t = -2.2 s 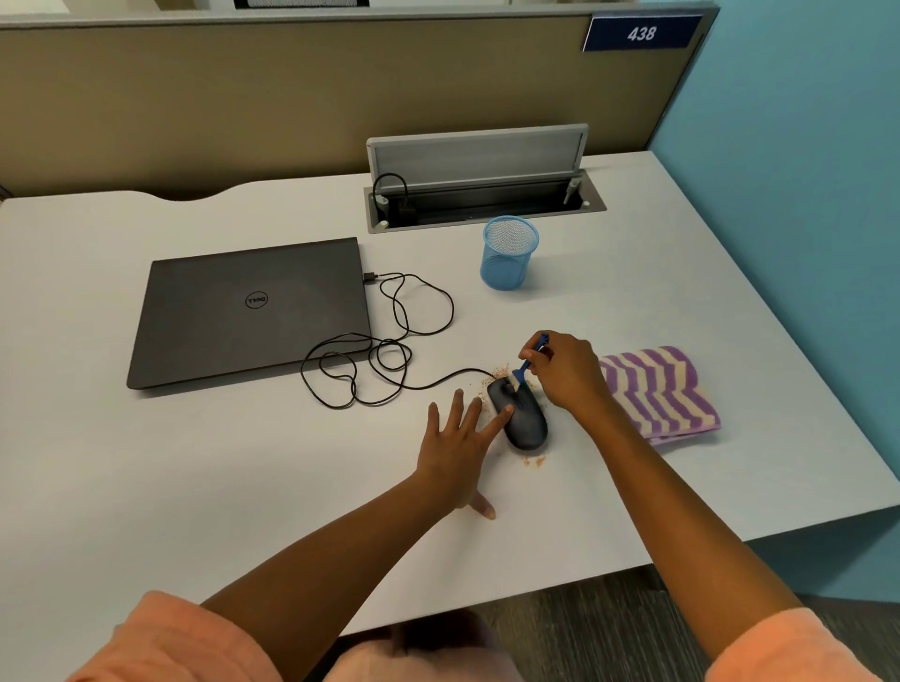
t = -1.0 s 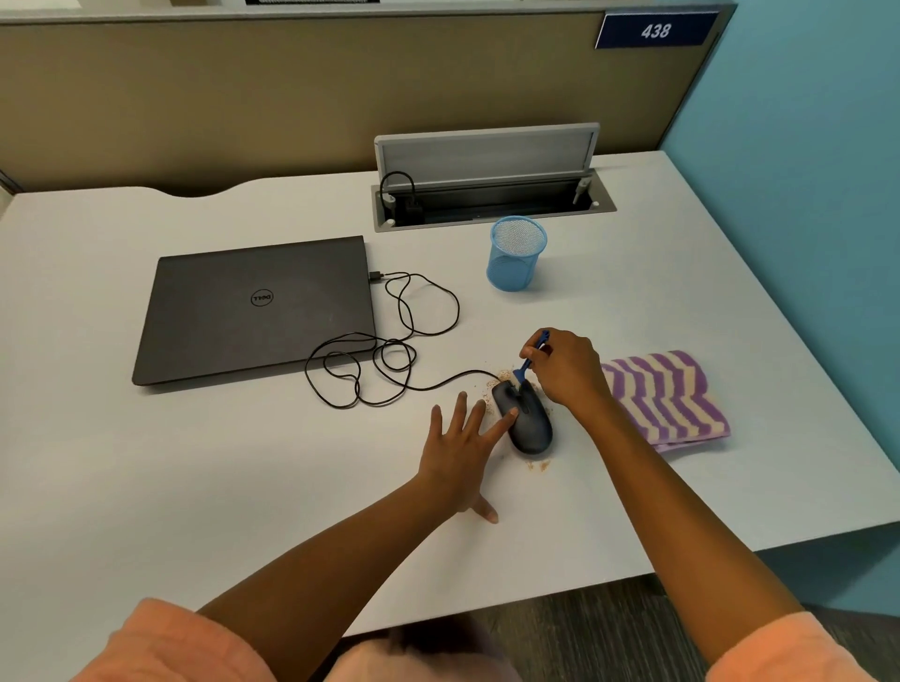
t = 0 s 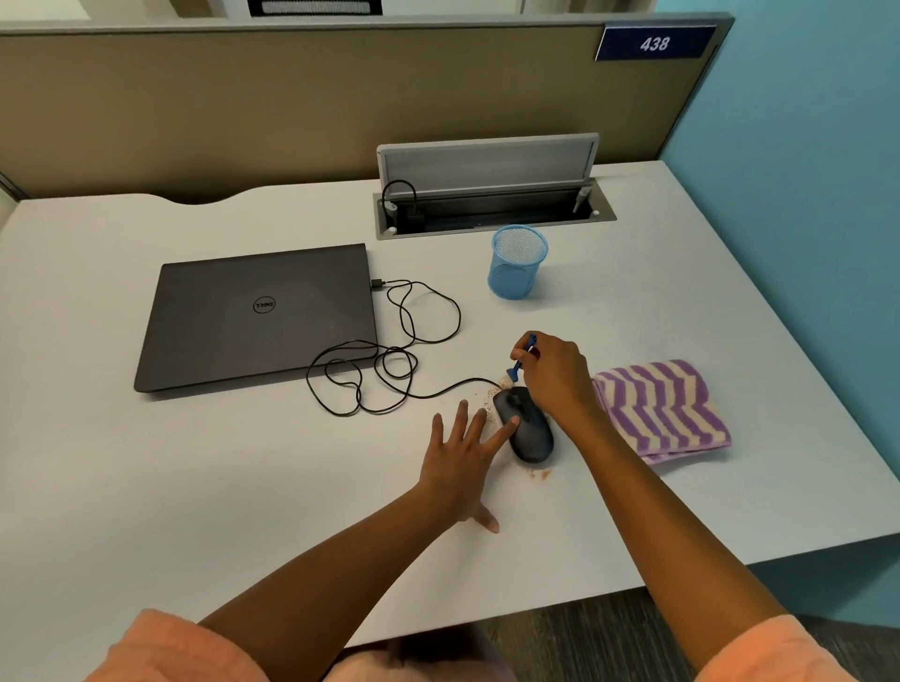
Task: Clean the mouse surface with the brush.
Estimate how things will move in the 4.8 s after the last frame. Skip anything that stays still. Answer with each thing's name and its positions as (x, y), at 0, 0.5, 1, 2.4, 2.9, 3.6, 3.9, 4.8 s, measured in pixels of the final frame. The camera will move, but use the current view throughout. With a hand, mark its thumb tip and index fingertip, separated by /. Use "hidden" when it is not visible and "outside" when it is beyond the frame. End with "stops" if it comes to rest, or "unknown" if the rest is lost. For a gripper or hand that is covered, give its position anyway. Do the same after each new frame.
small blue brush: (522, 360) (524, 367) (527, 363) (540, 382) (546, 389) (553, 407) (556, 410) (571, 443)
right hand: (526, 358)/(522, 356) (530, 362)/(524, 360) (533, 350)/(529, 354) (545, 374)/(540, 372) (553, 378)/(550, 380) (552, 404)/(552, 404) (556, 403)/(548, 406) (571, 442)/(559, 436)

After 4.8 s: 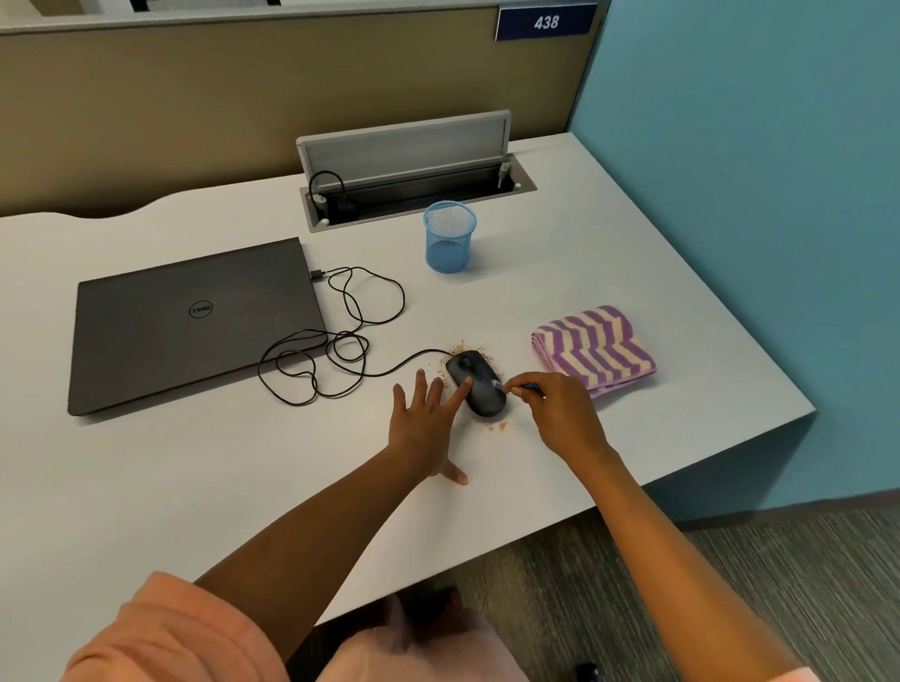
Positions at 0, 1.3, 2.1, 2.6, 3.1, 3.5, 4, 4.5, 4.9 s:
small blue brush: (519, 388) (531, 397) (509, 361) (485, 357) (483, 378) (504, 383) (484, 362) (495, 403) (516, 395)
left hand: (465, 476)/(464, 373) (465, 476)/(464, 374) (466, 476)/(463, 373) (465, 475)/(462, 375) (464, 473)/(439, 367) (465, 475)/(435, 370) (464, 474)/(433, 372) (465, 474)/(432, 372) (466, 474)/(444, 366)
right hand: (519, 387)/(508, 385) (530, 388)/(522, 391) (508, 350)/(501, 358) (483, 348)/(474, 352) (478, 375)/(476, 366) (500, 375)/(494, 383) (478, 357)/(473, 361) (491, 397)/(482, 403) (510, 387)/(504, 395)

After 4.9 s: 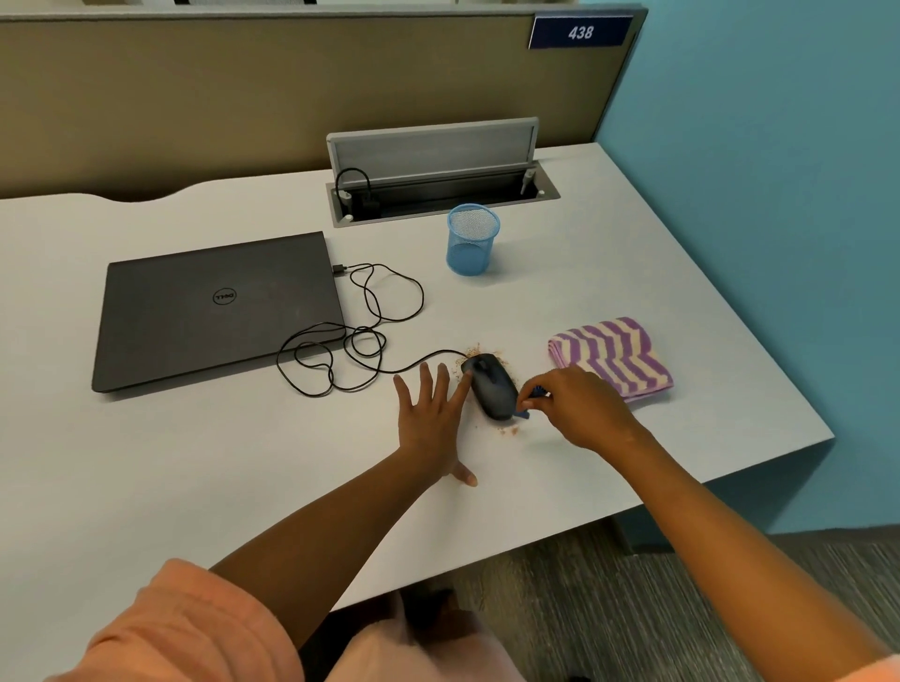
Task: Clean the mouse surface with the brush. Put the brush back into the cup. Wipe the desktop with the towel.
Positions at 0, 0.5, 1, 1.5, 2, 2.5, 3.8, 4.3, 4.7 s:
small blue brush: (532, 401) (523, 359) (500, 335) (528, 325) (530, 289) (520, 232) (468, 236) stops
left hand: (476, 477)/(461, 367) (476, 477)/(468, 368) (474, 477)/(470, 370) (476, 476)/(471, 367) (484, 449)/(458, 343) (438, 329)/(403, 295) (436, 343)/(397, 303) (429, 336)/(399, 306) (450, 373)/(494, 328)
right hand: (526, 392)/(519, 400) (520, 352)/(512, 358) (500, 328)/(494, 333) (524, 314)/(523, 320) (531, 299)/(518, 291) (512, 233)/(509, 237) (501, 210)/(505, 205) (532, 306)/(529, 302) (591, 356)/(592, 348)

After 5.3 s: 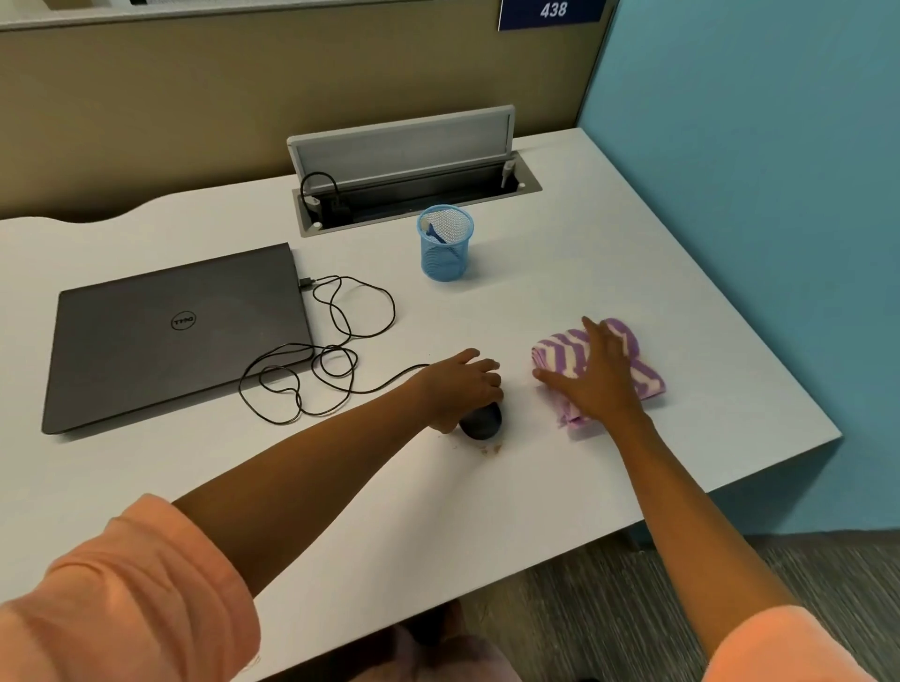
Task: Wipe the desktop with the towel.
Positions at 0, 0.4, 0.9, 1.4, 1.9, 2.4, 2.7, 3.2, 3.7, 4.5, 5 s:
black wired mouse: (477, 411) (479, 410) (449, 363) (381, 281) (361, 299) (358, 311) (361, 316) (375, 323) (396, 352) (432, 422) (418, 403)
purple and white striped towel: (599, 370) (600, 366) (577, 348) (453, 331) (409, 399) (423, 439) (458, 365) (424, 401) (478, 407) (667, 601) (595, 376)
left hand: (454, 409)/(497, 388) (459, 403)/(491, 391) (424, 360)/(472, 344) (351, 293)/(402, 262) (331, 305)/(380, 275) (325, 313)/(373, 283) (334, 318)/(379, 288) (350, 333)/(392, 298) (370, 357)/(415, 325) (403, 410)/(449, 394) (390, 394)/(435, 373)
right hand: (537, 371)/(582, 326) (545, 379)/(585, 340) (543, 360)/(565, 327) (432, 368)/(435, 329) (405, 421)/(389, 391) (409, 467)/(397, 429) (429, 383)/(426, 342) (366, 417)/(392, 366) (417, 398)/(452, 363) (644, 560)/(666, 522) (578, 369)/(607, 325)

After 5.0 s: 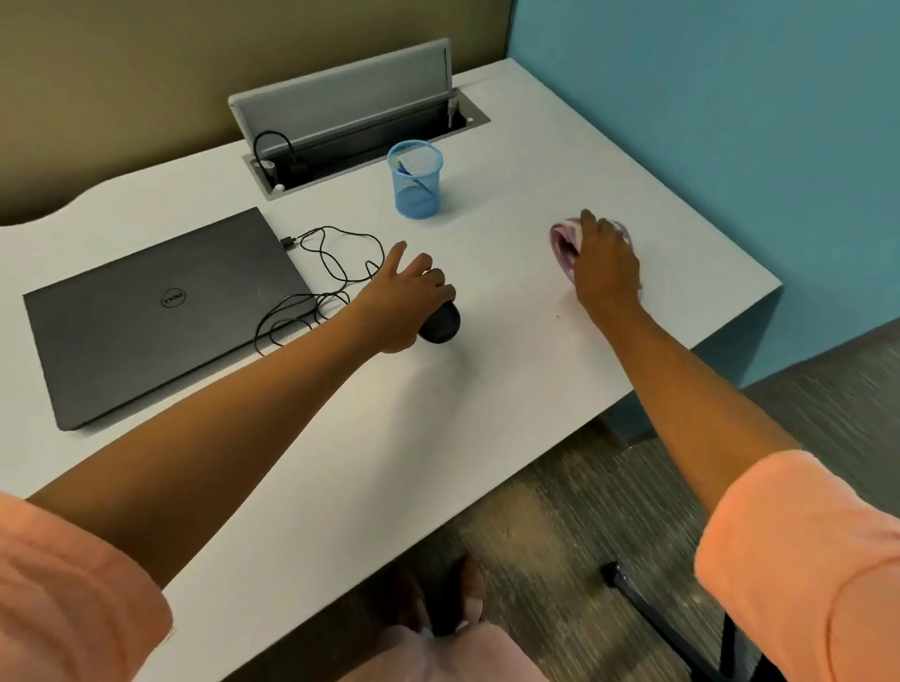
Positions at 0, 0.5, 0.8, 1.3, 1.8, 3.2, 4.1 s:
black wired mouse: (437, 316) (424, 303) (437, 301) (434, 294) (428, 309) (490, 316) (487, 323)
purple and white striped towel: (591, 253) (536, 262) (585, 327) (521, 295) (533, 387) (694, 387) (572, 261)
left hand: (410, 313)/(446, 287) (398, 305)/(432, 274) (413, 303)/(446, 273) (408, 293)/(438, 263) (404, 305)/(434, 280) (466, 310)/(497, 293) (462, 335)/(503, 286)
right hand: (568, 262)/(586, 217) (505, 281)/(501, 266) (576, 347)/(572, 340) (491, 318)/(502, 319) (510, 420)/(507, 406) (672, 350)/(692, 357) (526, 267)/(554, 245)

